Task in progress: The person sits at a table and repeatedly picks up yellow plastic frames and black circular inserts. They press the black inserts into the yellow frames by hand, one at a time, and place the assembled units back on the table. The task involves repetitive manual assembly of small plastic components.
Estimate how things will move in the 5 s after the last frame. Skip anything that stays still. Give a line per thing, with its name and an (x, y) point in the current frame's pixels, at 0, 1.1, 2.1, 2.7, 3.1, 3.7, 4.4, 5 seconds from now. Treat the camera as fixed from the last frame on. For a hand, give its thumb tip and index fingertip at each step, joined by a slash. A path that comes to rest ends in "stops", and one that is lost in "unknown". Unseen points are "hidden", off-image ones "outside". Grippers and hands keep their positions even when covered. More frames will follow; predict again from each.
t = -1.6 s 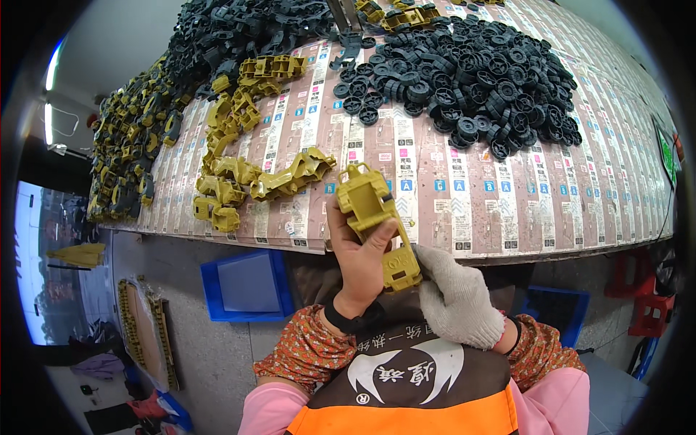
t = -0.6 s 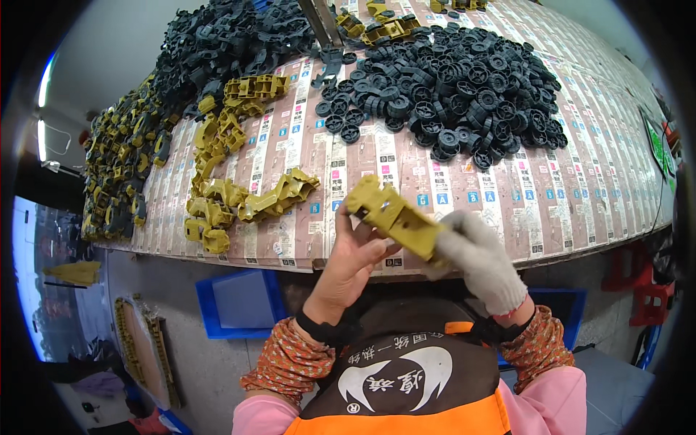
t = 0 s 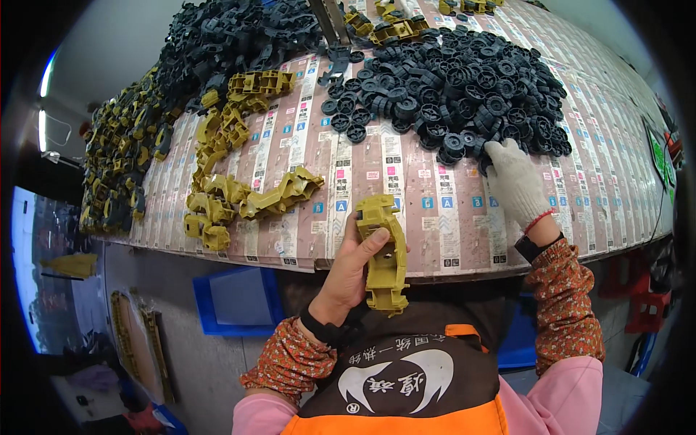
yellow plastic toy car frame: (383, 252) (408, 267) (357, 240) (361, 241) (370, 245) (399, 24) (391, 1) (391, 1)
yellow plastic toy car frame: (283, 194) (283, 194) (283, 194) (283, 194) (283, 194) (283, 194) (288, 196) (363, 207)
black plastic wheel: (486, 163) (432, 244) (349, 194) (355, 193) (359, 200) hidden hidden hidden
black plastic wheel: hidden hidden (420, 201) (401, 260) hidden hidden hidden hidden
left hand: (384, 231)/(379, 208) (423, 270)/(401, 217) (340, 211)/(330, 186) (360, 221)/(315, 184) (385, 245)/(309, 207) (246, 189)/(243, 172) (296, 212)/(286, 184) (384, 238)/(339, 190)
right hand: (494, 166)/(496, 157) (439, 246)/(433, 227) (425, 209)/(419, 197) (411, 276)/(404, 246) (398, 298)/(396, 240) (392, 16)/(394, 28) (419, 112)/(416, 104) (464, 153)/(466, 142)

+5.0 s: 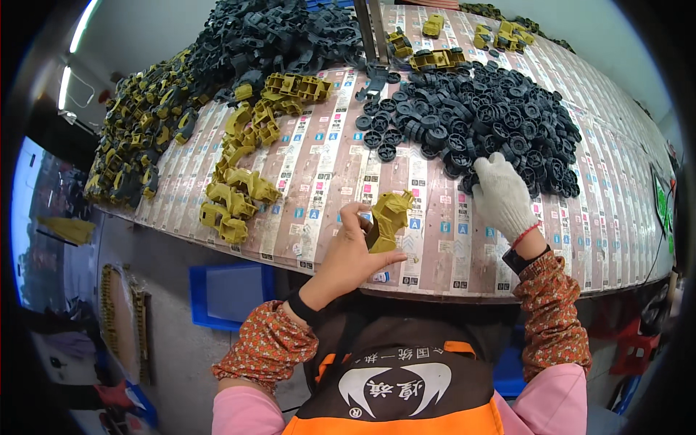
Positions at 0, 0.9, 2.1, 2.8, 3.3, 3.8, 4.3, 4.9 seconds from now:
yellow plastic toy car frame: (386, 223) (392, 277) (409, 287) (388, 259) (381, 254) (376, 256) (402, 265) (417, 281)
black plastic wheel: (471, 182) (434, 241) (427, 265) (398, 221) (380, 213) (376, 216) hidden hidden
black plastic wheel: hidden hidden hidden (489, 184) (425, 269) (415, 282) hidden hidden
left hand: (401, 254)/(363, 204) (406, 264)/(398, 241) (415, 287)/(399, 250) (390, 245)/(389, 228) (384, 235)/(375, 222) (389, 241)/(365, 222) (417, 273)/(390, 234) (387, 273)/(395, 220)
right hand: (481, 185)/(485, 175) (435, 246)/(431, 234) (432, 280)/(430, 259) (495, 188)/(493, 179) (430, 278)/(429, 257) (424, 300)/(420, 271) (423, 316)/(415, 290) (457, 273)/(454, 253)

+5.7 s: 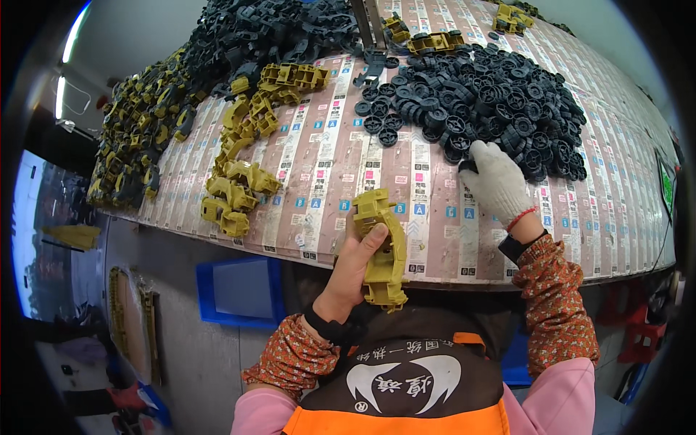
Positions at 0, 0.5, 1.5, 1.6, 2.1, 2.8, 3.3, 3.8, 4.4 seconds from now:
yellow plastic toy car frame: (382, 248) (399, 266) (393, 258) (390, 260) (374, 250) (372, 244) (389, 245) (378, 139) (417, 19)
black plastic wheel: hidden (381, 229) (375, 222) (373, 224) (359, 223) (336, 221) hidden hidden hidden
black plastic wheel: (468, 167) (430, 220) (413, 223) (409, 224) (375, 205) (371, 200) (388, 202) hidden hidden
black plastic wheel: hidden hidden hidden hidden (472, 169) (414, 263) hidden hidden hidden
left hand: (380, 224)/(380, 209) (414, 252)/(393, 216) (410, 249)/(389, 211) (406, 248)/(387, 215) (371, 227)/(376, 220) (380, 229)/(361, 210) (412, 249)/(357, 203) (367, 167)/(342, 134) (317, 87)/(328, 64)
right hand: (466, 168)/(478, 162) (429, 231)/(430, 209) (493, 158)/(494, 152) (493, 160)/(494, 154) (479, 181)/(480, 176) (421, 275)/(417, 264) (424, 297)/(422, 273) (382, 178)/(396, 153) (410, 34)/(422, 29)

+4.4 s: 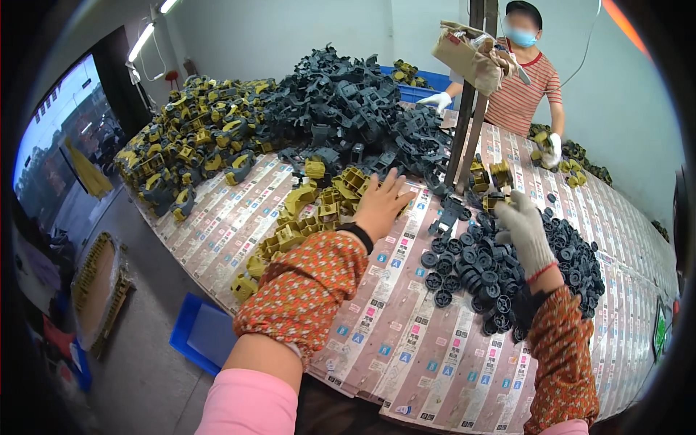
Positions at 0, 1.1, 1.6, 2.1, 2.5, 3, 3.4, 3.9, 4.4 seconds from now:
yellow plastic toy car frame: hidden (362, 290) (369, 263) (371, 275) (371, 374) (404, 420) (420, 416) (423, 417) (417, 406)
yellow plastic toy car frame: (381, 196) (407, 291) stops
black plastic wheel: hidden hidden hidden (493, 367) (477, 375) (439, 397) (444, 401) (445, 407) (441, 393)
left hand: (390, 212)/(408, 193) (377, 277)/(360, 238) (376, 249)/(355, 213) (376, 269)/(361, 237) (369, 341)/(391, 342) (411, 401)/(417, 375) (432, 421)/(424, 378) (433, 427)/(430, 379) (433, 400)/(430, 358)
right hand: (499, 206)/(506, 196) (513, 349)/(515, 337) (498, 318)/(501, 316) (499, 368)/(494, 361) (485, 384)/(487, 374) (447, 406)/(442, 384) (443, 412)/(446, 390) (449, 418)/(449, 399) (482, 345)/(476, 337)

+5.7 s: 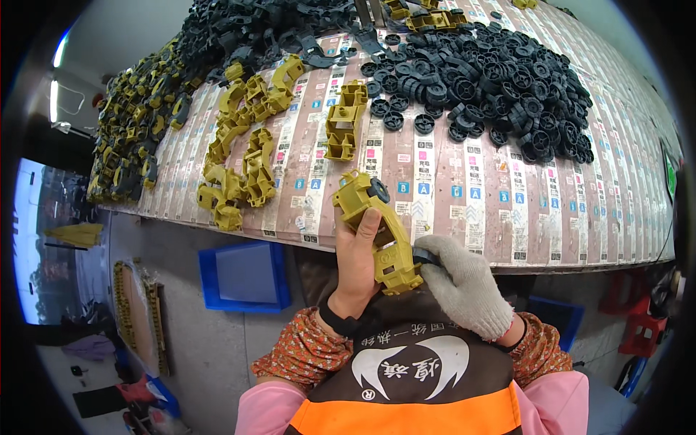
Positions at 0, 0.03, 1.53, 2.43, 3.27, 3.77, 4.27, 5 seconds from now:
yellow plastic toy car frame: (378, 233) (379, 233) (433, 208) (416, 241) (443, 255) (421, 249) (409, 224) (408, 226)
black plastic wheel: (378, 190) (378, 190) hidden hidden (428, 227) (410, 208) (400, 206) (381, 204)
black plastic wheel: hidden hidden hidden (502, 181) (471, 231) (443, 213) (414, 174) hidden
black plastic wheel: hidden hidden hidden hidden hidden (536, 146) (460, 234) (442, 261)
left hand: (375, 209)/(371, 197) (375, 210)/(370, 197) (356, 183)/(391, 161) (419, 216)/(417, 199) (454, 263)/(438, 203) (437, 231)/(420, 191) (400, 190)/(409, 185) (425, 215)/(373, 163)
right hand: (430, 268)/(425, 245) (430, 269)/(424, 246) (479, 236)/(477, 224) (501, 191)/(504, 178) (473, 242)/(471, 224) (544, 158)/(542, 148) (469, 241)/(462, 228) (446, 276)/(439, 247)

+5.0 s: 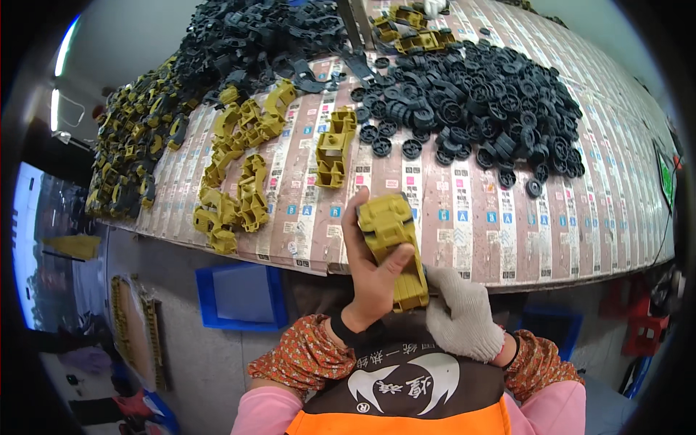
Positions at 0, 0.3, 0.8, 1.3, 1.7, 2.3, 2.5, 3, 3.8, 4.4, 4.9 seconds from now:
yellow plastic toy car frame: (394, 250) (379, 225) (420, 8) hidden hidden hidden hidden hidden hidden hidden hidden
yellow plastic toy car frame: (335, 147) (335, 147) (335, 147) (343, 149) (339, 167) (378, 228) (398, 234) (380, 251) (397, 265) (407, 265) (371, 241)
black plastic wheel: hidden hidden hidden hidden (452, 140) (429, 186) (424, 206) (433, 210) (421, 228) (429, 248) (383, 204)
left hand: (408, 240)/(359, 190) (385, 213)/(337, 180) (328, 151)/(315, 130) (362, 140)/(342, 123) (314, 153)/(343, 142) (359, 216)/(381, 203) (373, 216)/(386, 200) (378, 232)/(389, 215) (404, 251)/(392, 223) (415, 267)/(398, 224) (380, 231)/(370, 207)
right hand: (432, 297)/(425, 269) (398, 284)/(412, 234) (426, 14)/(431, 25) (467, 119)/(463, 108) (467, 152)/(463, 147) (435, 190)/(434, 182) (421, 216)/(424, 209) (433, 219)/(428, 209) (427, 241)/(426, 218) (434, 255)/(427, 244) (435, 160)/(439, 150)

